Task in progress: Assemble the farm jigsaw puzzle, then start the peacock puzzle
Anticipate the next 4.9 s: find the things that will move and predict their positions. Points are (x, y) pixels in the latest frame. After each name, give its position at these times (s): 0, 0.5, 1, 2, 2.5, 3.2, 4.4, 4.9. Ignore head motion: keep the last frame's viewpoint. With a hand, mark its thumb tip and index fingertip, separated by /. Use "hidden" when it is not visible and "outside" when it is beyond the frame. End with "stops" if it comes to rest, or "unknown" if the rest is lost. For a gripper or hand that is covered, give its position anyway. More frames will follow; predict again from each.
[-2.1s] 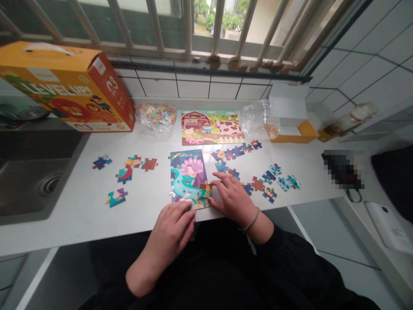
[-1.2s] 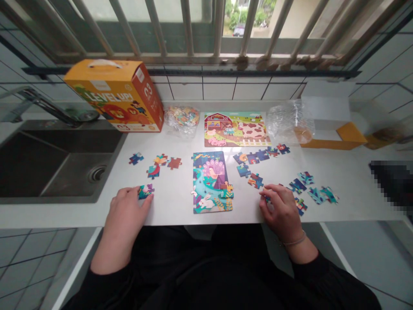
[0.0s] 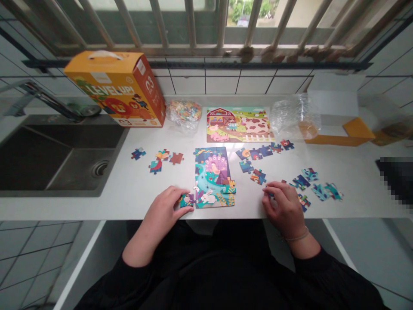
teal and purple puzzle piece: (187, 200) (191, 200) (193, 198) stops
turquoise leafy puzzle piece: (333, 191) (333, 191) (333, 191) (333, 191) (335, 188) (263, 180) (193, 184) (193, 183)
left hand: (192, 206)/(190, 195) (195, 209)/(194, 191) (195, 210)/(200, 203) (195, 206)/(202, 197) (197, 206)/(203, 195) (194, 204)/(197, 199) (191, 201)/(194, 198) (195, 204)/(200, 193)
right hand: (266, 195)/(264, 192) (265, 195)/(264, 191) (266, 195)/(263, 191) (294, 185)/(292, 181) (331, 192)/(338, 182) (272, 181)/(270, 181) (197, 188)/(196, 187) (213, 217)/(209, 213)

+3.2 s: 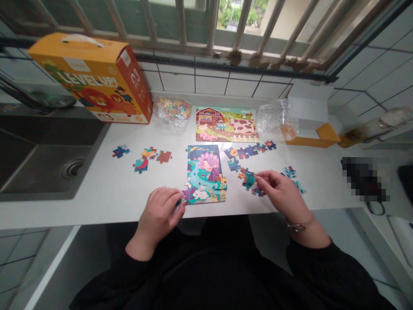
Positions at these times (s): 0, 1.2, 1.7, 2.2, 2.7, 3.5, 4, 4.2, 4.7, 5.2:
turquoise leafy puzzle piece: (249, 178) (181, 184) stops
puzzle piece with orange flower: (221, 183) (221, 183) (221, 183) (221, 183) (221, 183) (221, 186) (219, 188) (219, 189) (208, 191) (167, 202)
left hand: (182, 203)/(185, 198) (180, 201)/(183, 198) (184, 203)/(189, 192) (186, 199)/(190, 193) (148, 167)/(138, 162) (181, 187)/(179, 176) (186, 209)/(184, 179) (186, 208)/(184, 182) (175, 210)/(170, 186) (172, 214)/(168, 193)
right hand: (257, 179)/(256, 179) (185, 187)/(185, 186) (202, 215)/(197, 212) (229, 203)/(228, 207) (230, 201)/(232, 209) (227, 193)/(228, 185) (227, 193)/(227, 189) (227, 193)/(227, 189) (209, 195)/(206, 190) (167, 209)/(166, 195)

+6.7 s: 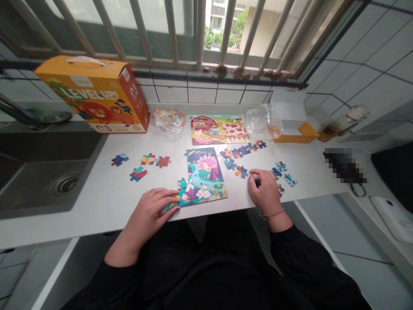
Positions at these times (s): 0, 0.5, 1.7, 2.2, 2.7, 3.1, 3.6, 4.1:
dark blue puzzle piece: (120, 159) (120, 159) (120, 159) (120, 159) (120, 159) (120, 159) (115, 159) (149, 146)
left hand: (177, 208)/(179, 203) (178, 209)/(180, 203) (190, 203)/(191, 182) (185, 195)/(186, 183) (178, 187)/(178, 189) (170, 184)/(171, 184) (127, 160)/(113, 163) (153, 147)/(148, 146)
right hand: (251, 177)/(250, 174) (243, 179)/(247, 173) (245, 179)/(248, 175) (248, 180)/(249, 182) (257, 186)/(257, 197) (250, 202)/(256, 215) (248, 202)/(255, 215) (248, 199)/(254, 213)

